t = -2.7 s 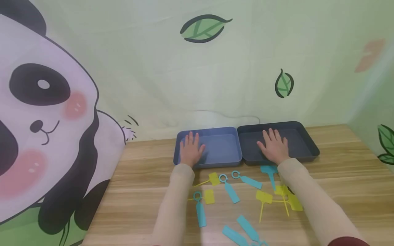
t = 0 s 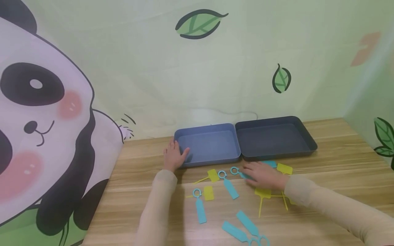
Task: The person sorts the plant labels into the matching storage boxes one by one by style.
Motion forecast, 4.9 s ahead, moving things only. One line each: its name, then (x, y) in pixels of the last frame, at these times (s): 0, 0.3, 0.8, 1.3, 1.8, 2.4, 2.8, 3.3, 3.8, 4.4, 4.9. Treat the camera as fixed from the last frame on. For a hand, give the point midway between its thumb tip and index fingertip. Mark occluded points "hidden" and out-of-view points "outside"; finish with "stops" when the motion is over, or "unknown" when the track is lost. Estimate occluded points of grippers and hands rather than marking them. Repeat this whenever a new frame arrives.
right hand: (237, 171) (239, 172) (240, 171) (246, 171) (248, 168) (248, 167) (249, 170) (250, 171) (250, 171) (250, 172) (247, 166)

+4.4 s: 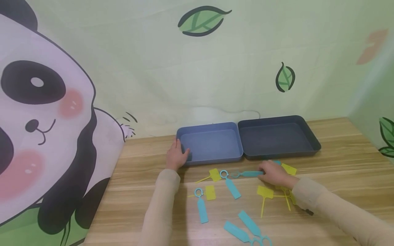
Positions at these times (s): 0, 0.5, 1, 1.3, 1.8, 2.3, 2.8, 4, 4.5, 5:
teal ring-top plant label: (249, 174) (246, 167) (249, 148) (256, 137) (265, 133) (265, 135) (262, 139) stops
right hand: (252, 172) (249, 166) (251, 149) (257, 140) (265, 136) (266, 137) (265, 136) (269, 133) (267, 132) (262, 139)

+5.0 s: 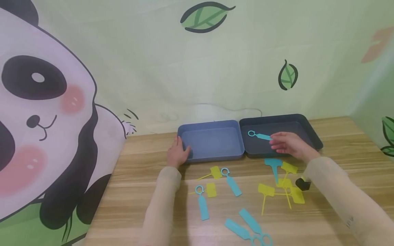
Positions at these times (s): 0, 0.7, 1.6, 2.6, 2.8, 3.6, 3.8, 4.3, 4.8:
right hand: (263, 137) (267, 153) (265, 165) (263, 170) (263, 170) (263, 166) (265, 163) (271, 160) (267, 158)

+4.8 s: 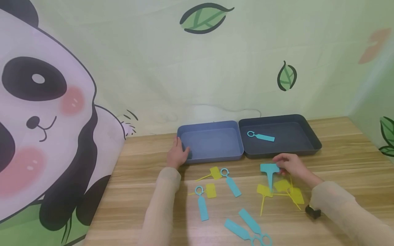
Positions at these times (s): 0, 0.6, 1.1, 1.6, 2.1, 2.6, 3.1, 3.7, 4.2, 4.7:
teal T-shaped plant label: (270, 171) (255, 167) (244, 158) (238, 153) (232, 145) (226, 143) (221, 141) (218, 143) (219, 146) (219, 146)
right hand: (267, 159) (255, 157) (246, 153) (239, 150) (234, 143) (228, 141) (224, 140) stops

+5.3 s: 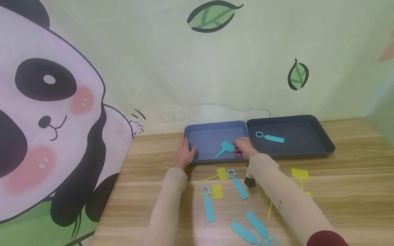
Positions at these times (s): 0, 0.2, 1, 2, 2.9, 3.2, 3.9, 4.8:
yellow thin-stemmed plant label: (271, 205) (271, 205) (271, 205) (271, 205) (271, 205) (271, 205) (271, 196) (265, 188)
right hand: (229, 141) (228, 141) (229, 141) (243, 153) (257, 171) (260, 177) (262, 183) (260, 176)

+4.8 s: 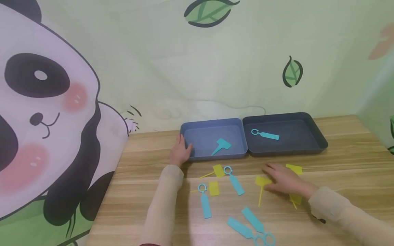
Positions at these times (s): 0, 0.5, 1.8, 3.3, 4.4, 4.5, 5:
yellow thin-stemmed plant label: (263, 183) (263, 182) (263, 181) (263, 181) (231, 191) stops
right hand: (256, 172) (258, 173) (260, 176) (260, 176) (241, 176) (242, 180) (245, 186)

